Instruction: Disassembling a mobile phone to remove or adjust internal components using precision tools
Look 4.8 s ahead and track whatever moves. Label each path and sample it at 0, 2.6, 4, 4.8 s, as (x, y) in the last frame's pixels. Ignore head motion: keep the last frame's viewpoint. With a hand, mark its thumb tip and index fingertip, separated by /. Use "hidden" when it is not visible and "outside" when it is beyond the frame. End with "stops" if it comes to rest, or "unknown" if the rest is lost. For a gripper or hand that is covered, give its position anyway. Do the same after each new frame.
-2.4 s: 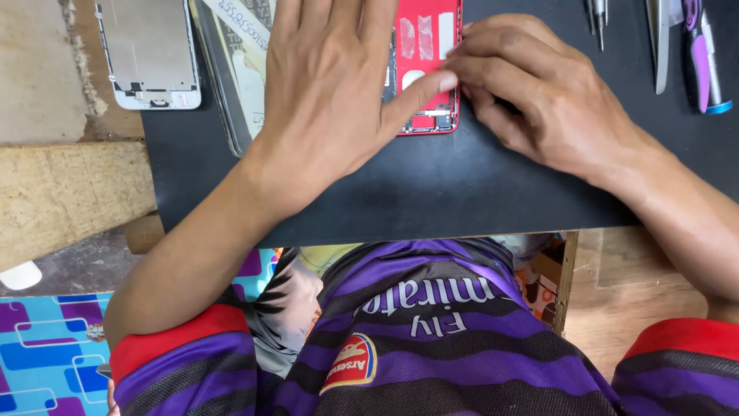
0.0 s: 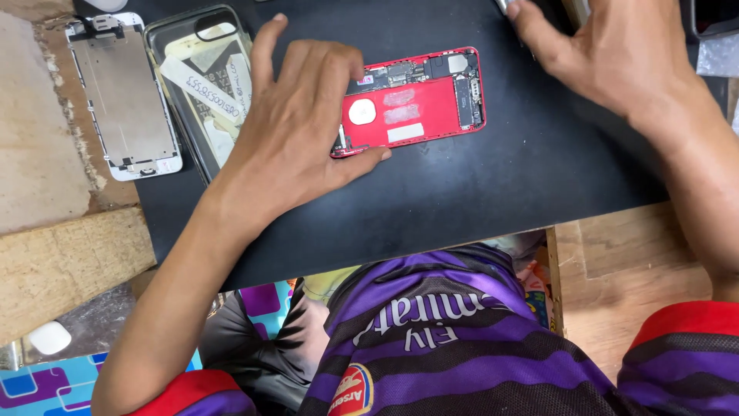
silver screwdriver with green cap: hidden hidden (474, 28) (498, 13)
left hand: (379, 146)/(359, 70) (356, 159)/(327, 83) (358, 159)/(329, 81) (361, 160)/(332, 82)

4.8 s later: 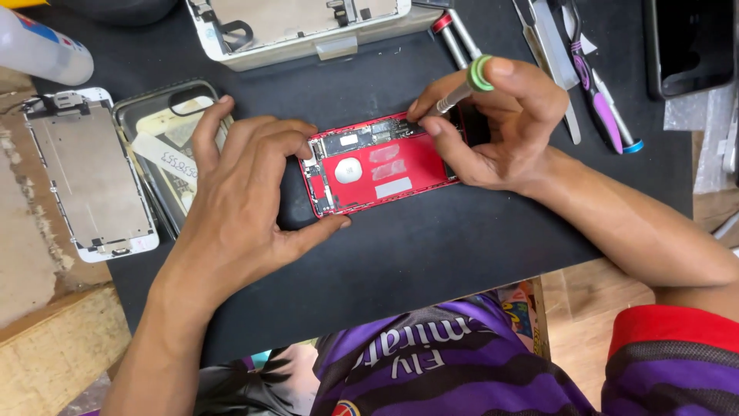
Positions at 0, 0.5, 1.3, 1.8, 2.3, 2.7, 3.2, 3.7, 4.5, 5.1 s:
silver screwdriver with green cap: (457, 95) (444, 103) (447, 101) (454, 73) (439, 70) (422, 108) (468, 61) (412, 108) (397, 107) (395, 111)
right hand: (430, 119)/(499, 79) (417, 127)/(488, 76) (420, 118)/(488, 77) (433, 90)/(531, 32) (393, 87)/(413, 63) (383, 107)/(393, 99) (414, 90)/(435, 45) (388, 124)/(441, 69) (388, 122)/(418, 66) (381, 130)/(418, 71)

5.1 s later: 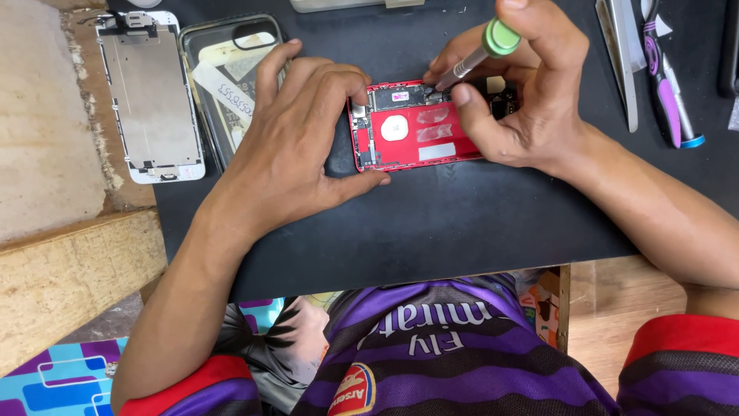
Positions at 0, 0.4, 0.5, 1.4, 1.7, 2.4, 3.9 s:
silver screwdriver with green cap: (469, 64) (472, 62) (473, 63) (494, 21) (501, 20) (470, 29) (397, 52)
right hand: (442, 88)/(515, 13) (440, 89)/(520, 12) (442, 85)/(525, 7) (440, 39)/(468, 14) (445, 31)/(473, 18) (431, 61)/outside (377, 84)/(407, 11)

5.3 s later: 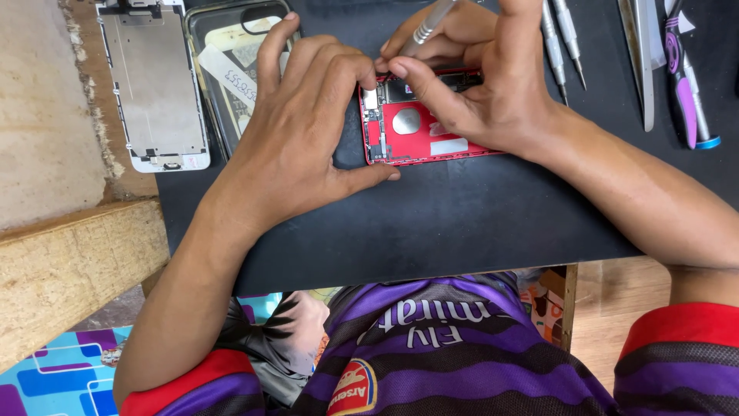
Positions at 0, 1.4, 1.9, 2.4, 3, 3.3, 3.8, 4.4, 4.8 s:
silver screwdriver with green cap: (428, 25) hidden (480, 11) (442, 27) (419, 61) (404, 97) (403, 82) (396, 82) (395, 85)
left hand: (392, 170)/(373, 86) (393, 171)/(369, 88) (386, 170)/(377, 113) (385, 166)/(374, 116) (382, 167)/(378, 114) (380, 168)/(381, 112) (377, 164)/(382, 111) (377, 166)/(375, 118) (378, 167)/(379, 113)
right hand: (398, 67)/outside (464, 9)/outside (459, 22)/(477, 3) (421, 60)/outside (395, 97)/(450, 9) (391, 115)/(414, 55) (385, 104)/(421, 32) (383, 98)/(411, 24) (379, 104)/(411, 30)

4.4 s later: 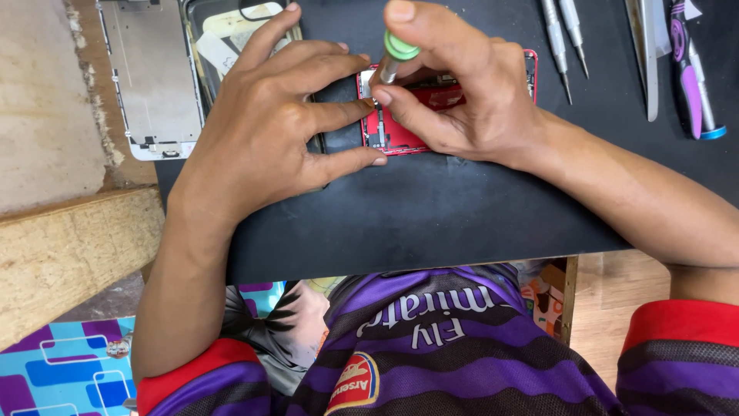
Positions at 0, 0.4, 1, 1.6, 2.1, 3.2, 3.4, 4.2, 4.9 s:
silver screwdriver with green cap: (390, 68) (389, 72) (404, 57) (420, 35) (424, 34) (422, 29) (422, 28) outside (577, 17)
metal tweezers: (645, 51) (645, 51) (645, 51) (645, 51) (645, 51) (645, 51) (645, 51) (645, 51) outside
right hand: (379, 86)/(403, 7) (375, 92)/(403, 12) (384, 96)/(420, 7) (391, 82)/outside (396, 77)/outside (401, 66)/outside (400, 64)/outside (609, 23)/(637, 35) (654, 13)/(666, 31)

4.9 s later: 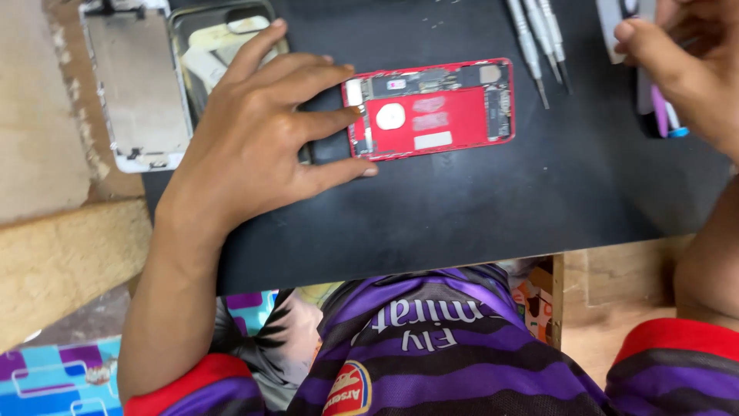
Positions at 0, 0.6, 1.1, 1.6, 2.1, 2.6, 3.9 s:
metal tweezers: (629, 9) (423, 100) (415, 104) (415, 103) (423, 95) (463, 33) (606, 32)
right hand: (621, 27)/(633, 43) (453, 109)/(435, 83) (444, 107)/(425, 90) (436, 105)/(427, 89) (453, 96)/(441, 83) (487, 31)/(482, 14) (597, 32)/(619, 34)

